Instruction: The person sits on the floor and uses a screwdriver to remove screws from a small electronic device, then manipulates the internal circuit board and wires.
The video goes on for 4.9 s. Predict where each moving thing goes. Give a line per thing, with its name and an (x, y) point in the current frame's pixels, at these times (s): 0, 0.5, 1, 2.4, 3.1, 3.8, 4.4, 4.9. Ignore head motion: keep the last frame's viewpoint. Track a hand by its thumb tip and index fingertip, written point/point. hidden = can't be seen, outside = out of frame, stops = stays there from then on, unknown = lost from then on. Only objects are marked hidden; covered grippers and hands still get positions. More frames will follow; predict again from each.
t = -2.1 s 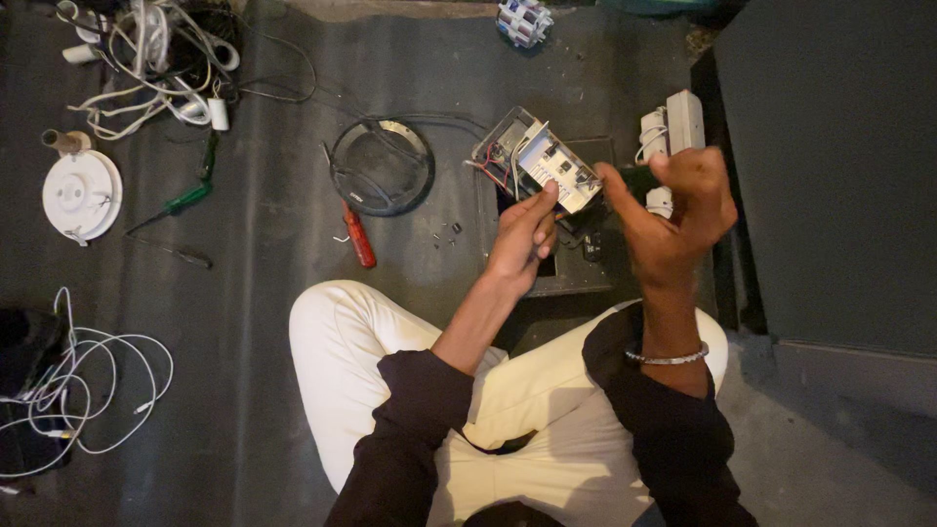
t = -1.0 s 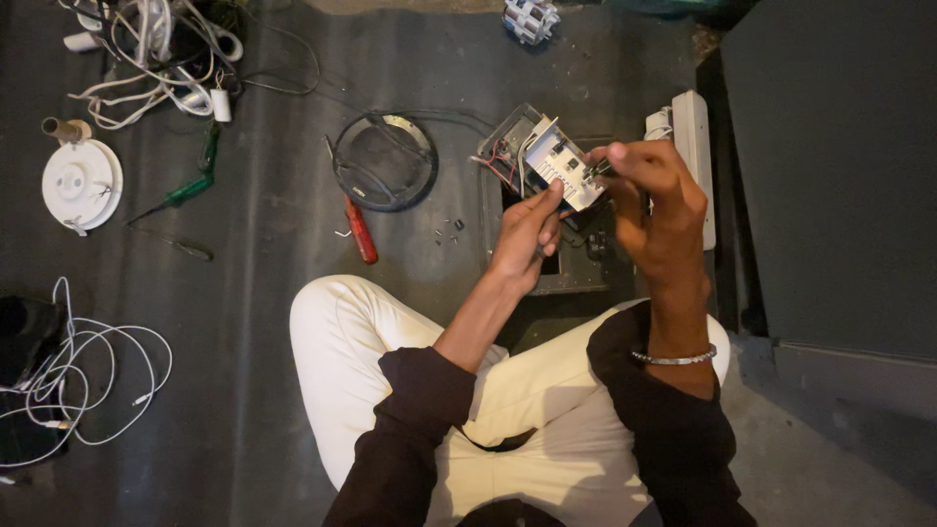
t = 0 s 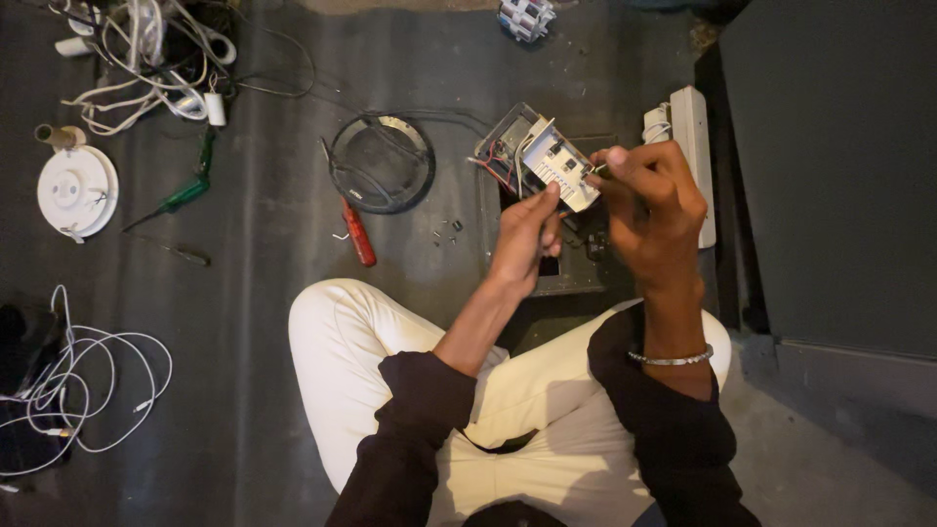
left hand: (553, 186)/(569, 210) (564, 196)/(568, 182) (565, 199)/(576, 194) stops
right hand: (602, 172)/(615, 151) (596, 175)/(613, 148) (608, 183)/(610, 144) (603, 167)/(618, 150) (597, 166)/(620, 151) (620, 167)/(635, 144) (615, 168)/(619, 149) (610, 167)/(615, 149)

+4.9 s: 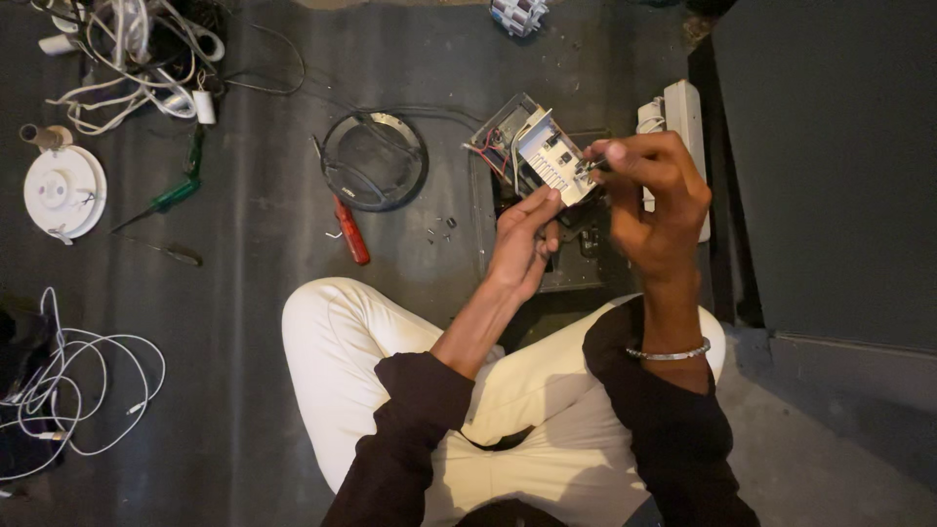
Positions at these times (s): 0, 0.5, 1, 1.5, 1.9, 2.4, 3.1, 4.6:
circuit board with metal heat sink: (556, 158) (561, 163) (559, 162) (560, 160) (562, 162) (559, 162) (547, 169) (529, 196)
green-handled screwdriver: (597, 162) (591, 127) (585, 95) stops
left hand: (555, 198)/(570, 188) (566, 204)/(579, 195) (557, 199)/(565, 181) (559, 199)/(565, 182) (560, 198)/(566, 182) (559, 196)/(573, 190) (549, 194)/(554, 191) (520, 201)/(493, 174)
right hand: (606, 164)/(611, 146) (628, 170)/(632, 174) (630, 140)/(649, 125) (612, 140)/(608, 128) (616, 140)/(605, 130) (610, 142)/(596, 140) (585, 155)/(579, 151) (583, 174)/(614, 146)

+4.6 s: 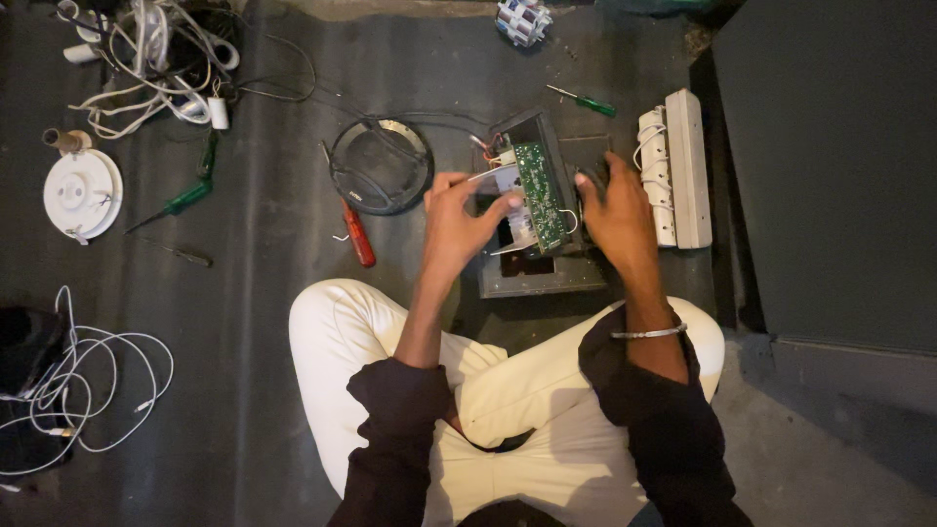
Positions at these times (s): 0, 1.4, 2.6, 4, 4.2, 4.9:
green-handled screwdriver: (584, 101) (584, 101) (581, 78) (596, 172) (594, 174) (631, 127)
dark grey device casing: (546, 221) (520, 210) stops
left hand: (518, 202)/(492, 176) (497, 171)/(482, 183) (500, 165)/(491, 173) (485, 185)/(476, 197) stops
right hand: (580, 176)/(611, 149) (565, 125)/(559, 129) (591, 112)/(608, 104) (604, 177)/(595, 165) (603, 180)/(598, 176) (638, 110)/(638, 104)

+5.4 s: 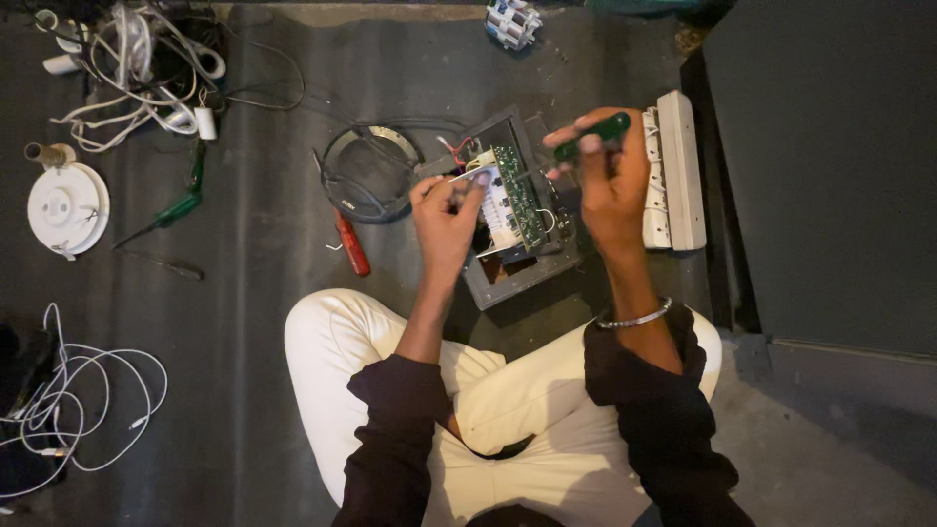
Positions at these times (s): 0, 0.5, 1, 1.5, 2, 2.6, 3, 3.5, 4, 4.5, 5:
green-handled screwdriver: (578, 143) (582, 144) (551, 134) (540, 132) (536, 161) (541, 152) (546, 160) (545, 154) (558, 158) (589, 161) (572, 158)
left hand: (486, 184)/(474, 190) (481, 186)/(465, 171) (475, 190)/(467, 174) (470, 189)/(456, 179) (486, 189)/(473, 163) (468, 187)/(456, 171) stops
right hand: (586, 133)/(580, 125) (586, 134)/(589, 118) (538, 146)/(553, 95) (548, 166)/(534, 135) (515, 176)/(521, 157) (514, 163)/(526, 143) (519, 165)/(533, 159) (517, 159)/(531, 150) (529, 159)/(541, 151) (564, 159)/(576, 150) (546, 163)/(554, 157)

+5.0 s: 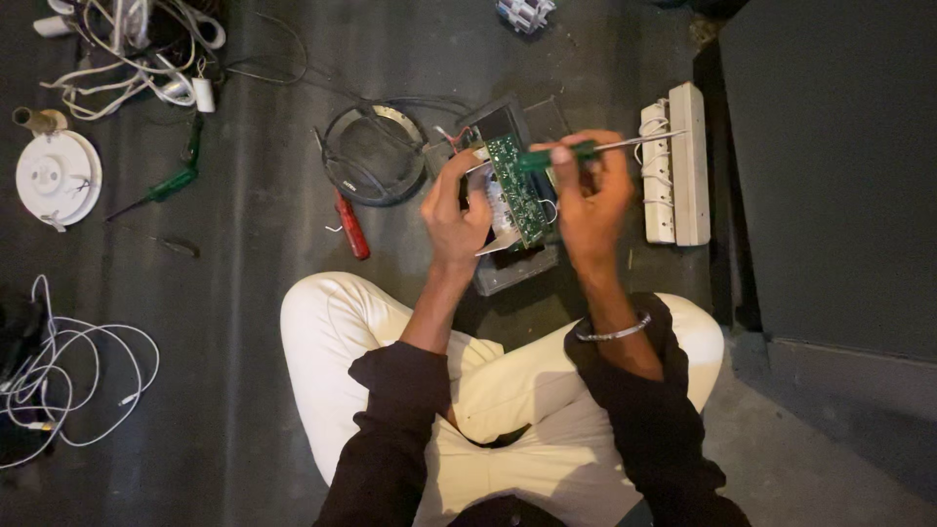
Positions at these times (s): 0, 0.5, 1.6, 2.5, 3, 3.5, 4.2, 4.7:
circuit board with metal heat sink: (512, 193) (507, 194) (509, 195) (523, 191) (564, 179) (573, 171) stops
green-handled screwdriver: (586, 149) (563, 173) (581, 176) (593, 193) (648, 161) (651, 157) (650, 158) (646, 165)
dark grey device casing: (501, 201) (501, 201) (501, 201) (509, 197) (522, 201) stops
left hand: (475, 174)/(472, 158) (473, 176)/(470, 157) (477, 174)/(470, 160) (476, 187)/(473, 170) (481, 183)/(493, 162) (493, 174)/(489, 127) (540, 207)/(530, 190) (547, 202)/(535, 165)
right hand: (558, 154)/(566, 147) (530, 178)/(544, 172) (572, 164)/(564, 156) (559, 171)/(570, 159) (603, 156)/(618, 154) (619, 165)/(629, 149) stops

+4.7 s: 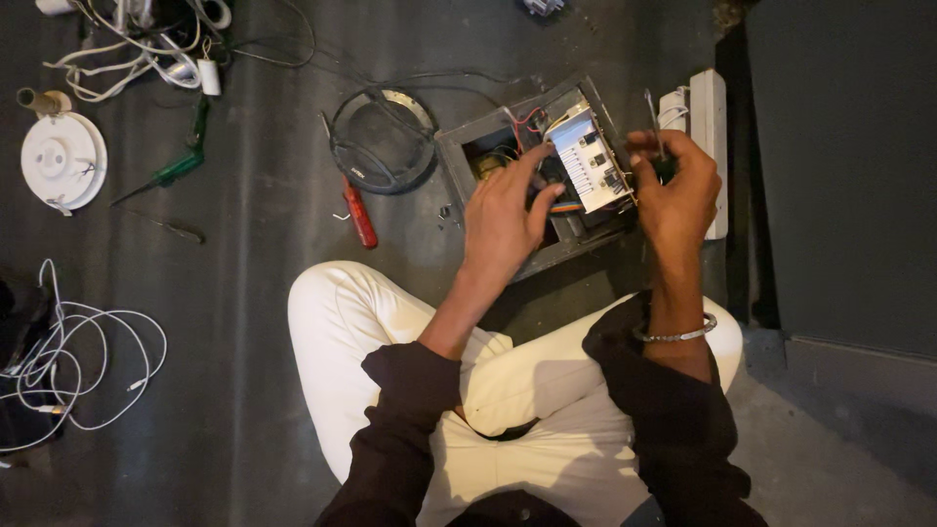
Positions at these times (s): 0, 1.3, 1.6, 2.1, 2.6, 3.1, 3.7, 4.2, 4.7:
circuit board with metal heat sink: (589, 158) (574, 142) (586, 132) (586, 128) (583, 127) (585, 127) (590, 127) (576, 138) (566, 131)
green-handled screwdriver: (662, 152) (644, 160) (660, 148) (664, 145) (661, 143) (662, 140) (667, 137) (658, 151) (642, 160)
left hand: (557, 191)/(545, 152) (547, 182)/(533, 174) (547, 179)/(537, 170) (571, 199)/(564, 177) (562, 196)/(557, 182) (560, 196)/(556, 184) (574, 206)/(574, 162) (585, 205)/(566, 196) (587, 204)/(577, 193)
right hand: (637, 156)/(639, 137) (590, 190)/(610, 178) (614, 155)/(625, 154) (621, 147)/(626, 151) (622, 144)/(624, 152) (626, 142)/(624, 154) (635, 138)/(632, 149) (603, 168)/(614, 163) (584, 169)/(596, 168)

